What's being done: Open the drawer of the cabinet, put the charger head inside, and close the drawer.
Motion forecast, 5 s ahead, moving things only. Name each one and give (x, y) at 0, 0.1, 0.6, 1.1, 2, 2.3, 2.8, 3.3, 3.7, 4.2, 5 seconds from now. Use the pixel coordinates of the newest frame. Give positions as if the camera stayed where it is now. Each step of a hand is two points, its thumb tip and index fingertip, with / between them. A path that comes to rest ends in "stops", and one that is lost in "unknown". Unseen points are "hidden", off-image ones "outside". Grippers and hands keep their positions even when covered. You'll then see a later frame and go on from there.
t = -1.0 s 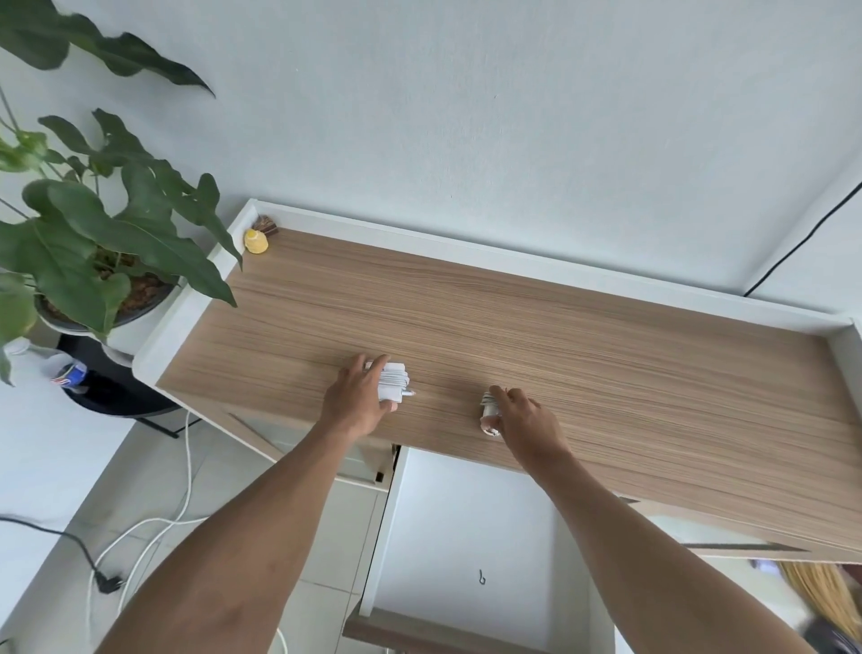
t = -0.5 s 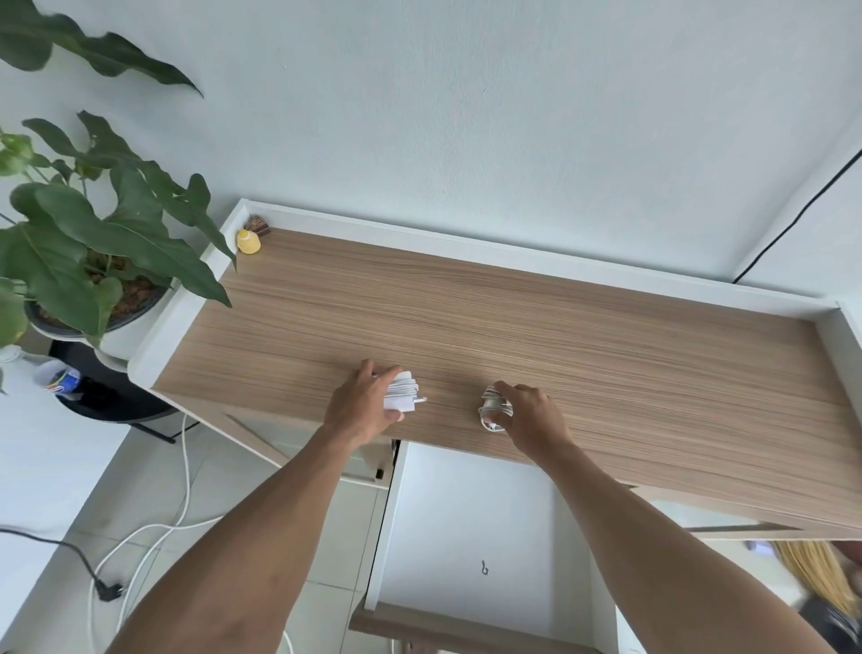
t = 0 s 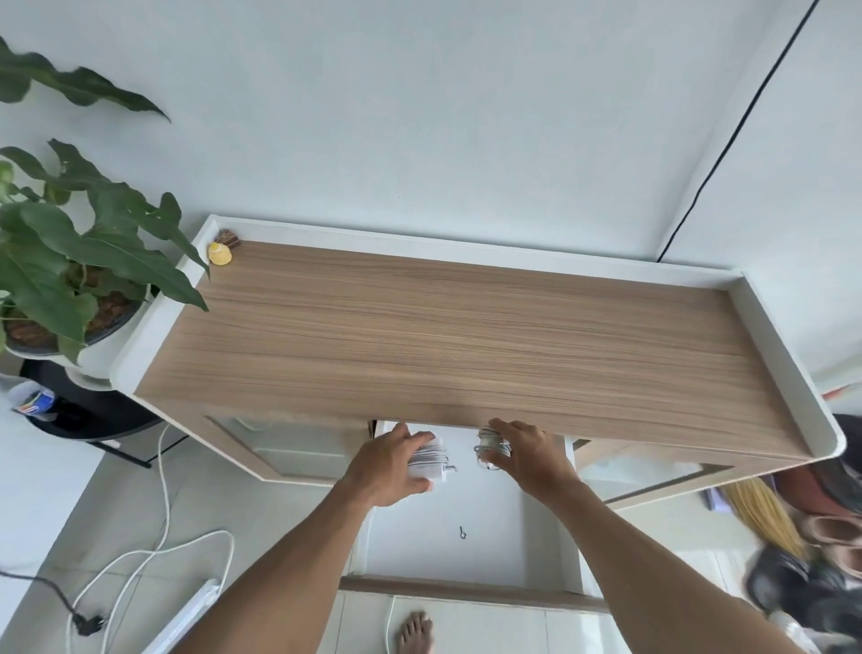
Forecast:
white charger with wrapped cable: (428, 461) (430, 477) (435, 475) (439, 473) (441, 475) (444, 479) (444, 479) (444, 479) (444, 479) hidden hidden
silvery charger with coiled cable: (492, 449) (494, 463) (480, 483) (479, 481) (477, 486) (484, 485) (484, 485) (484, 485) (484, 485) hidden hidden
white drawer with wooden front: (465, 519) (465, 519) (465, 519) (465, 519) (465, 519) (465, 519) (474, 516) (472, 507) (473, 489) (474, 459) (474, 442)
left hand: (433, 484)/(432, 434) (436, 499)/(432, 452) (441, 487)/(426, 454) (444, 489)/(432, 455) (448, 501)/(432, 452) (455, 504)/(441, 460) (405, 585)/(395, 555) (396, 583)/(389, 588) (397, 551)/(401, 551) (398, 479)/(405, 474) (405, 406)/(394, 435)
right hand: (481, 450)/(487, 426) (482, 468)/(488, 447) (474, 487)/(478, 470) (471, 489)/(480, 465) (470, 502)/(484, 465) (477, 500)/(487, 469) (556, 594)/(546, 606) (568, 610)/(560, 614) (562, 566)/(554, 571) (542, 496)/(543, 493) (530, 424)/(535, 445)

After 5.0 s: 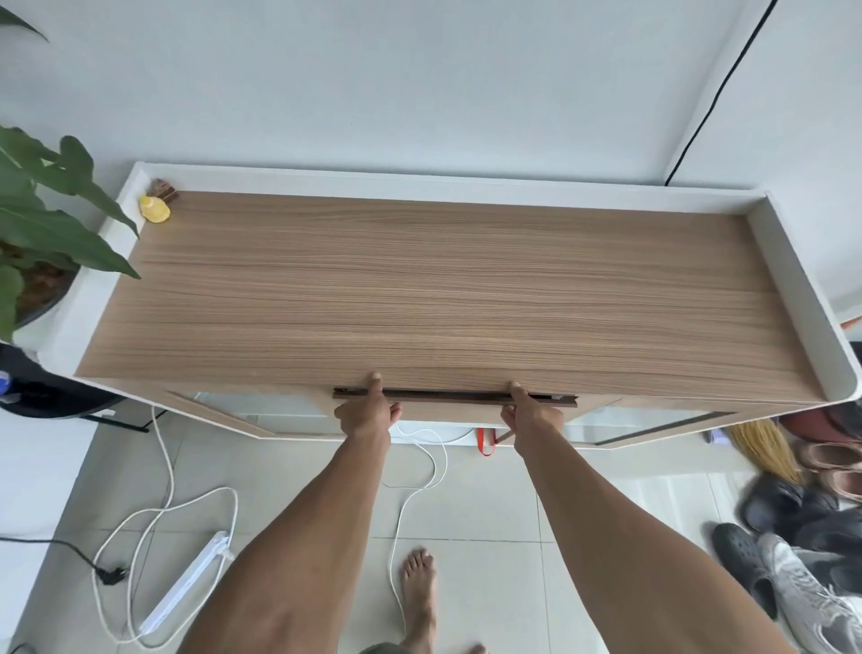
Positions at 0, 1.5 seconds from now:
left hand: (373, 372)/(366, 401) (427, 348)/(414, 314)
right hand: (511, 384)/(515, 408) (478, 354)/(492, 326)

